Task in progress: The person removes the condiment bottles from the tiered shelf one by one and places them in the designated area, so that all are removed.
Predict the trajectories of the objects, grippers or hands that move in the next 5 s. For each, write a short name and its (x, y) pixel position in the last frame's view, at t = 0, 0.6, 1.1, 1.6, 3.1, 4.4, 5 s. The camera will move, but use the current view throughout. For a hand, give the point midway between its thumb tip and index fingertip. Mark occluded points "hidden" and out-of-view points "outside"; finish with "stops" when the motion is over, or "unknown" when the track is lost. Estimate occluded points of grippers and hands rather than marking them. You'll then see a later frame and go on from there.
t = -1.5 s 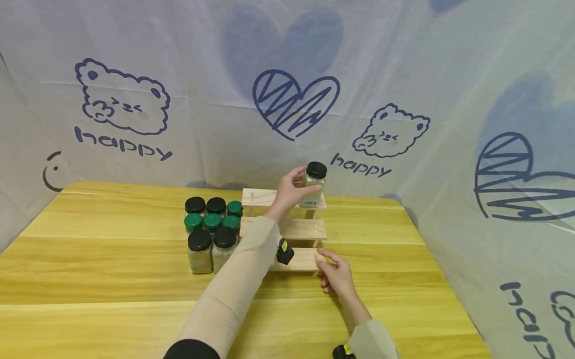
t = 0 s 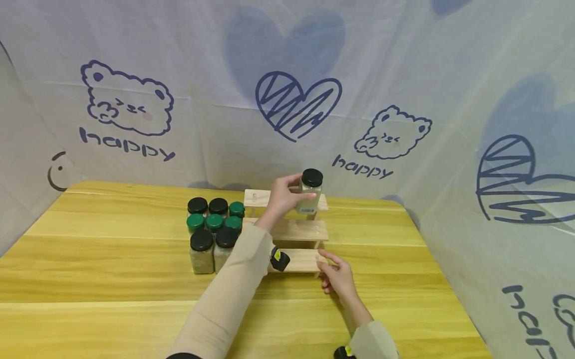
glass condiment jar with black lid: (309, 191) (306, 196) (305, 199) (303, 205) (289, 243) (249, 263) (217, 269)
left hand: (308, 183) (305, 188) (303, 191) (301, 196) (288, 232) (250, 255) (219, 261)

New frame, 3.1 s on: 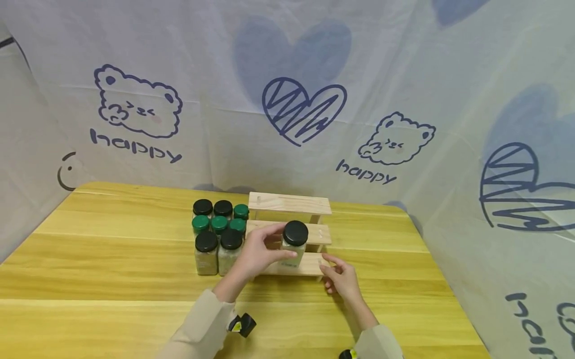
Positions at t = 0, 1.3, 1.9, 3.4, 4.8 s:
glass condiment jar with black lid: (293, 245) (253, 264) (222, 270) (178, 253) (185, 250)
left hand: (292, 234) (254, 256) (223, 261) (178, 247) (187, 239)

